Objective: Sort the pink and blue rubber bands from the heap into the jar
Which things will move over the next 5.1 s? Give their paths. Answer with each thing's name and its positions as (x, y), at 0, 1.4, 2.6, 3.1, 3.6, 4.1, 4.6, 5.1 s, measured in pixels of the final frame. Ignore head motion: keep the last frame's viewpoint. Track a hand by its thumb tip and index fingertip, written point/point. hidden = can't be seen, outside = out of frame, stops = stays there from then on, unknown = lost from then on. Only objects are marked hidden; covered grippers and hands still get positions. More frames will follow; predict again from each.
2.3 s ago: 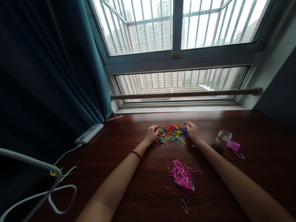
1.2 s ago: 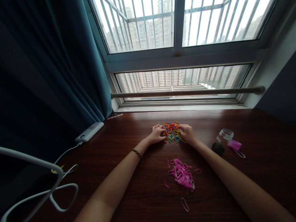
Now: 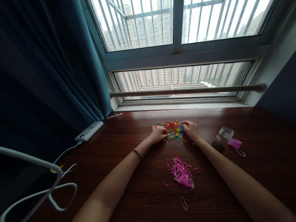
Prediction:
heap of multicolored rubber bands: (173, 131) (168, 130) (167, 133) stops
left hand: (169, 135)/(167, 136) (158, 126)/(157, 123) (156, 124)/(158, 124) (156, 124)/(158, 124) (154, 124)/(156, 125) stops
right hand: (185, 124)/(181, 124) (167, 140)/(163, 136) (169, 124)/(168, 122) (173, 124)/(173, 124) (179, 124)/(180, 125) (171, 122)/(171, 122) stops

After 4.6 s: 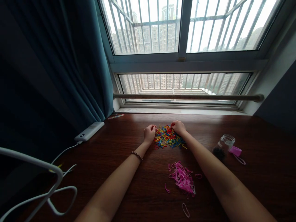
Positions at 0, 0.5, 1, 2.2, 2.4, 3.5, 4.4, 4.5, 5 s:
heap of multicolored rubber bands: (168, 137) (168, 137) (169, 137) (169, 137) (169, 137) (172, 135) stops
left hand: (155, 127)/(157, 127) (155, 127)/(157, 128) (155, 127)/(157, 128) (155, 128)/(157, 128) (155, 128)/(157, 128) (161, 129)/(163, 130) (169, 131)/(170, 136) (167, 128)/(168, 132) (167, 134)/(166, 131)
right hand: (172, 127)/(171, 126) (171, 126)/(171, 127) (172, 125)/(172, 125) (175, 128)/(176, 128) (174, 128)/(174, 129) (187, 128)/(185, 130) (180, 140)/(181, 144) (179, 139)/(180, 145) (181, 136)/(181, 133)

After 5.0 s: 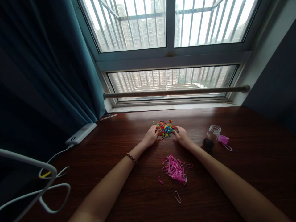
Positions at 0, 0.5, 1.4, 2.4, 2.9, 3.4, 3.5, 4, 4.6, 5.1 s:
left hand: (160, 130)/(159, 128) (164, 134)/(166, 128) (150, 127)/(152, 126) (151, 127)/(153, 125) (144, 125)/(146, 124) (144, 125)/(146, 124) (145, 125)/(148, 123) (166, 139)/(170, 134) (157, 131)/(158, 132) (155, 130)/(155, 126)
right hand: (174, 131)/(173, 128) (178, 127)/(175, 127) (180, 131)/(176, 128) (187, 126)/(184, 122) (185, 125)/(183, 122) (183, 125)/(182, 123) (183, 125)/(182, 123) (176, 129)/(173, 125) (176, 131)/(174, 129) (180, 130)/(178, 126)

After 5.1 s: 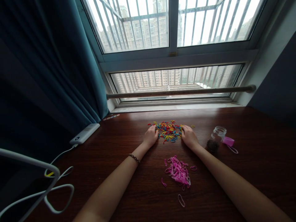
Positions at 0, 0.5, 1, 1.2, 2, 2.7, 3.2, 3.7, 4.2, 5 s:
pile of pink rubber bands: (178, 171) (178, 171) (178, 171) (178, 171) (178, 171) (180, 171) (181, 173) (181, 170) (183, 173) (185, 175)
left hand: (158, 130)/(158, 127) (151, 126)/(147, 123) (154, 126)/(158, 125) (164, 131)/(165, 130) (167, 189)/(163, 180) (179, 178)/(182, 164) (180, 182)/(180, 163) (179, 179)/(181, 166) (178, 180)/(182, 169) (182, 169)/(180, 157)
right hand: (183, 130)/(181, 127) (186, 127)/(190, 122) (181, 126)/(177, 123) (182, 135)/(179, 136) (194, 172)/(194, 175) (188, 177)/(182, 175) (191, 167)/(187, 167) (185, 200)/(184, 188) (185, 178)/(183, 169) (202, 149)/(197, 147)

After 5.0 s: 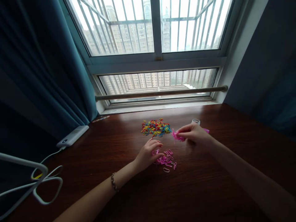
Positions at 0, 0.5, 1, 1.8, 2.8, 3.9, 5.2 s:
handful of pink rubber bands: (178, 136) (196, 116) (195, 118) (194, 126) (197, 124) (192, 132) (193, 136)
left hand: (164, 156)/(163, 147) (199, 133)/(190, 120) (196, 129)/(193, 124) (192, 133)/(191, 130) (200, 131)/(198, 119) (197, 133)/(192, 119) (197, 136)/(195, 129)
right hand: (177, 136)/(175, 136) (197, 115)/(195, 115) (197, 118)/(194, 117) (197, 125)/(195, 125) (200, 121)/(199, 123) (195, 121)/(195, 119) (196, 122)/(191, 118)

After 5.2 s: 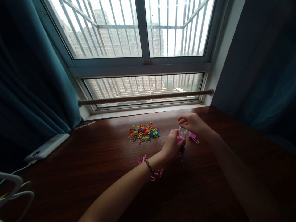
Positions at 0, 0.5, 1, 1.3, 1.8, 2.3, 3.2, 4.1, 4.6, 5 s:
left hand: (184, 140)/(182, 133) (157, 153)/(155, 146) (144, 174)/(144, 162) (144, 170)/(144, 171) (153, 151)/(152, 149) (155, 151)/(155, 147) (157, 155)/(158, 149) (154, 154)/(155, 145) (156, 151)/(156, 146) (155, 150)/(155, 147)
right hand: (182, 126)/(177, 122) (185, 159)/(179, 157) (176, 159)/(173, 160) (159, 163)/(159, 164) (150, 159)/(149, 146) (156, 149)/(154, 151) (160, 140)/(158, 141) (154, 154)/(150, 153) (157, 152)/(152, 153) (156, 147)/(156, 147)

